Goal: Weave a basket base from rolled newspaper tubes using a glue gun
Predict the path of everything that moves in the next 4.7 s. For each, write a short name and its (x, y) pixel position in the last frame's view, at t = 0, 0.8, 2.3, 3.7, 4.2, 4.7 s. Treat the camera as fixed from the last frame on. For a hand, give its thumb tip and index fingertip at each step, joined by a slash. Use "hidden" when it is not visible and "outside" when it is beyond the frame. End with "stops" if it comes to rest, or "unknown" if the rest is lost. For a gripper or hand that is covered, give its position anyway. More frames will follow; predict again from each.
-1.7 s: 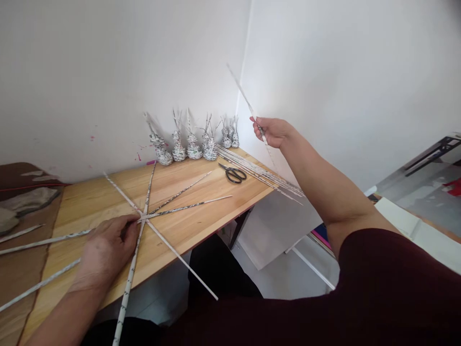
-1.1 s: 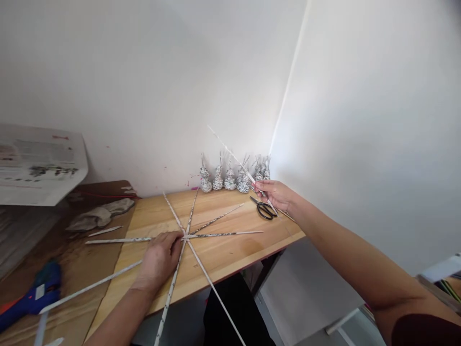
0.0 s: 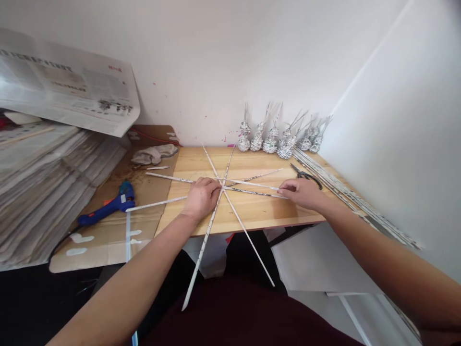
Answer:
single rolled newspaper tube: (277, 189) (279, 187) (262, 170) stops
left hand: (218, 189)/(222, 189) (218, 185)/(220, 188) (215, 184)/(215, 180) (218, 187)/(218, 185) stops
right hand: (278, 191)/(281, 195) (225, 172)/(225, 173) (226, 177)/(219, 179) (225, 183)/(222, 182) (222, 184)/(222, 182) (219, 183)/(223, 182)

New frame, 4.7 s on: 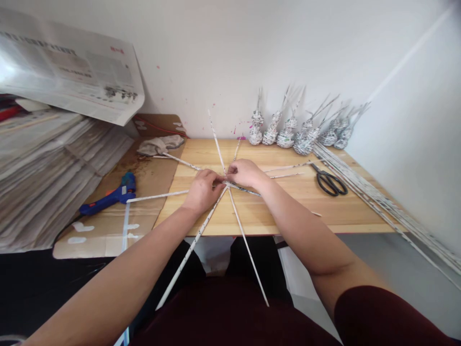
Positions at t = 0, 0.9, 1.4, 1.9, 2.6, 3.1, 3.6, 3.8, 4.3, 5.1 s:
single rolled newspaper tube: (277, 170) (277, 168) (280, 175) (278, 174) (277, 171) (285, 179) (283, 174) stops
left hand: (223, 184)/(222, 183) (224, 184)/(224, 185) (224, 184)/(225, 183) (224, 184)/(225, 180) (224, 184)/(224, 181) (223, 184)/(224, 179) (223, 184)/(224, 180) (224, 184)/(224, 180) (217, 177)/(219, 172) (221, 173)/(224, 173)
right hand: (225, 179)/(229, 178) (225, 177)/(230, 179) (228, 178)/(229, 179) (233, 178)/(229, 179) (232, 180)/(228, 179) (234, 179)/(228, 178) (238, 173)/(229, 172) (234, 170)/(229, 172) (232, 170)/(229, 172) (230, 174)/(226, 173)

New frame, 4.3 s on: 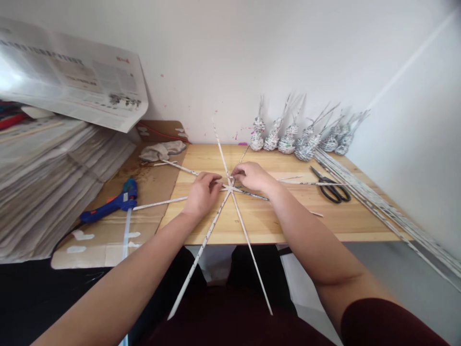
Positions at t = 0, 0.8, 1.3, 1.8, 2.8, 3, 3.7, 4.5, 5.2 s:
left hand: (220, 183)/(222, 178) (223, 179)/(226, 179) (223, 179)/(226, 178) (223, 177)/(224, 179) (224, 189)/(226, 184) (224, 189)/(226, 187) (224, 189)/(226, 189) (226, 189)/(229, 190) (228, 189)/(230, 187)

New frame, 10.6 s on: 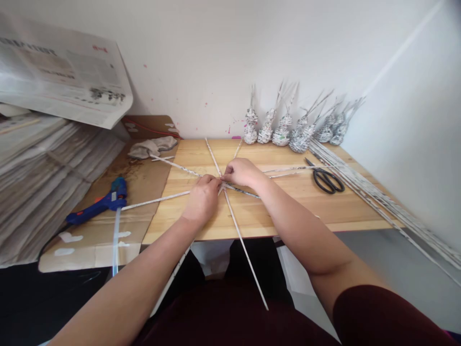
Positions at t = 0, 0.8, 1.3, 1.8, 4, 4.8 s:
single rolled newspaper tube: (278, 171) (286, 177) (287, 178) (288, 182) hidden (259, 167)
blue hot glue gun: (109, 200) (109, 200) (109, 200) (109, 200) (41, 118) hidden
right hand: (221, 178)/(227, 179) (230, 179)/(229, 178) (231, 179)/(230, 179) (231, 179)/(230, 179) outside unknown

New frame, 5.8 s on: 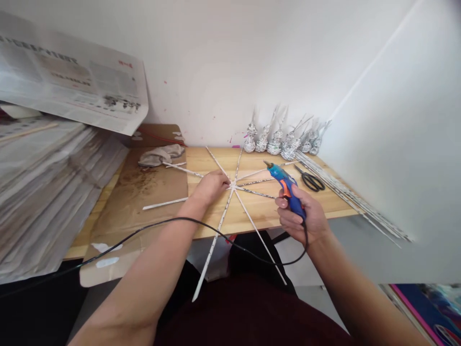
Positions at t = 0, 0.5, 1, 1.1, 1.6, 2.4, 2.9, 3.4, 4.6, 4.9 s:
blue hot glue gun: (285, 183) (257, 183) (253, 182) (253, 182) (252, 183) stops
right hand: (290, 185)/(283, 198) (251, 191)/(254, 199) (247, 191)/(256, 200) (248, 191)/(255, 200) stops

